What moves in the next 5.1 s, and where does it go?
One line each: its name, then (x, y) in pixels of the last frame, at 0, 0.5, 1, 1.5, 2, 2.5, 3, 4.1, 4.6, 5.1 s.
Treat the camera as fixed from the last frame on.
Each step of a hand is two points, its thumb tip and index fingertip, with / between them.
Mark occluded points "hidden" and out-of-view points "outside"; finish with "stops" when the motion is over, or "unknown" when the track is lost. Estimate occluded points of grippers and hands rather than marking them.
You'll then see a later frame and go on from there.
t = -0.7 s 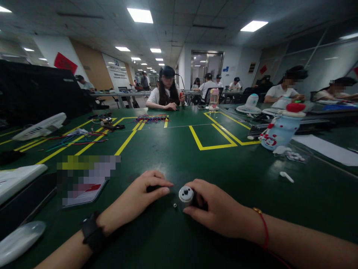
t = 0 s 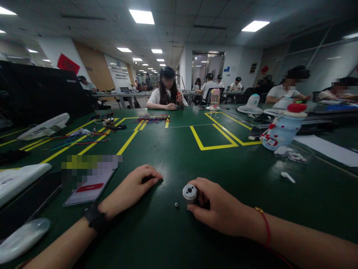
small metal pinion gear: (176, 205) (177, 204) (187, 189) (187, 191) (187, 191) (187, 191) (176, 189) (177, 204) (178, 182) (187, 189)
left hand: (159, 178)/(164, 180) (177, 206)/(178, 202) (184, 190)/(191, 188) (165, 173)/(166, 178) (159, 168)/(161, 173) (187, 209)/(189, 183) (175, 190)/(181, 187) (159, 183)/(166, 177) (176, 185)/(181, 183) (182, 187)/(192, 182)

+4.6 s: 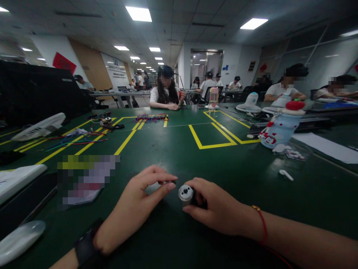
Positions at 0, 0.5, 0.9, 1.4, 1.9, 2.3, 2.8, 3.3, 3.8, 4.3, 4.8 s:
small metal pinion gear: (176, 182) (185, 189) (185, 191) (185, 191) (180, 181) (175, 205) (174, 206) (174, 205) (185, 187) (184, 190) (185, 191)
left hand: (173, 185)/(179, 183) (180, 187)/(189, 182) (158, 169)/(162, 168) (174, 193)/(176, 178) (178, 184)/(182, 182) (176, 206)/(177, 205) (157, 175)/(156, 180) (175, 208)/(177, 201) (180, 189)/(189, 183) (178, 189)/(188, 181) (150, 163)/(154, 165)

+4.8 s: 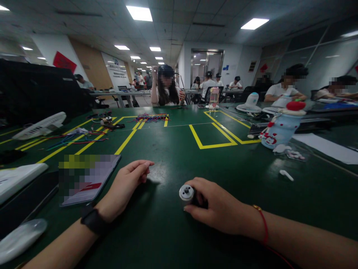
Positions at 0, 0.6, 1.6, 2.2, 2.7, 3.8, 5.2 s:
small metal pinion gear: (186, 191) (186, 191) (175, 193) (176, 203) (176, 203) (184, 189) (188, 187)
left hand: (151, 163)/(155, 164) (173, 181)/(175, 178) (175, 192)/(178, 194) (164, 179)/(167, 180) (162, 183)/(164, 179) (179, 188)/(186, 187) (185, 187)/(191, 185)

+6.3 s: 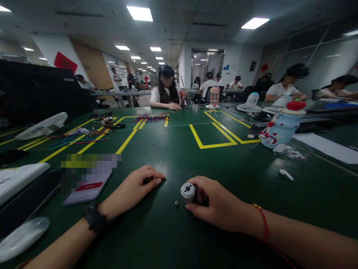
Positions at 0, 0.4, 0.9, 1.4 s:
small metal pinion gear: (177, 203) (177, 203) (177, 203) (189, 186)
left hand: (162, 179)/(168, 180) (161, 180)/(166, 181) (176, 208)/(178, 201) (185, 186)/(193, 184)

